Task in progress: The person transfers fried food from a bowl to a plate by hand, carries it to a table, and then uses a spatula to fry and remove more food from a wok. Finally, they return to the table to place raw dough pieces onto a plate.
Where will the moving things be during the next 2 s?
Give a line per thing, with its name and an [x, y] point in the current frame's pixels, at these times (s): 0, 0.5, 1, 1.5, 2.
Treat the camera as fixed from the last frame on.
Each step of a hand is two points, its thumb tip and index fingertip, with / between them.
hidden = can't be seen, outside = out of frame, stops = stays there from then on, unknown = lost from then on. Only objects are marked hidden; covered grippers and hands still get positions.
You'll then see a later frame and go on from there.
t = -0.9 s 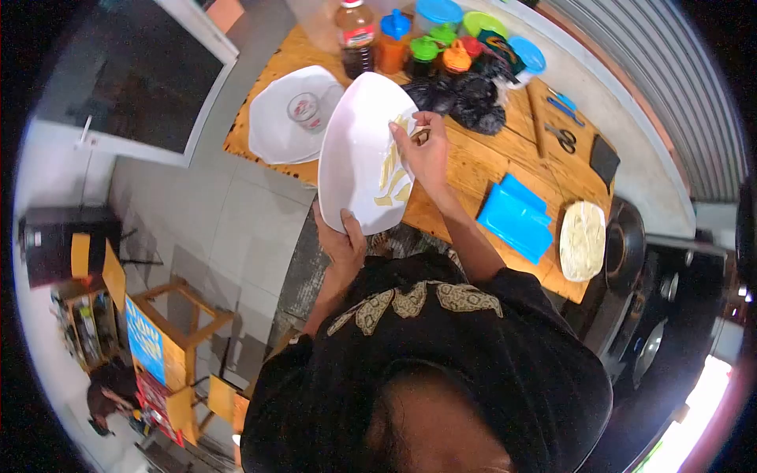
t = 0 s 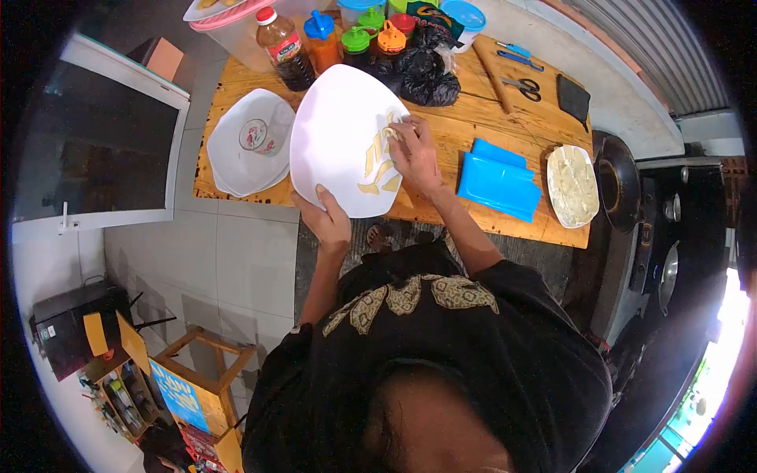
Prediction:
white square plate: [349, 141] [355, 140] [355, 157] [365, 165] [369, 162]
small bunch of pale dough strips: [392, 129] [401, 143] [399, 170] [419, 154] [393, 171]
left hand: [319, 186]/[306, 179] [321, 172]/[299, 159] [312, 170]/[300, 158] [324, 172]/[315, 161] [330, 174]/[320, 165]
right hand: [393, 144]/[396, 121] [396, 148]/[403, 128] [400, 179]/[396, 162] [415, 159]/[413, 153] [380, 184]/[394, 163]

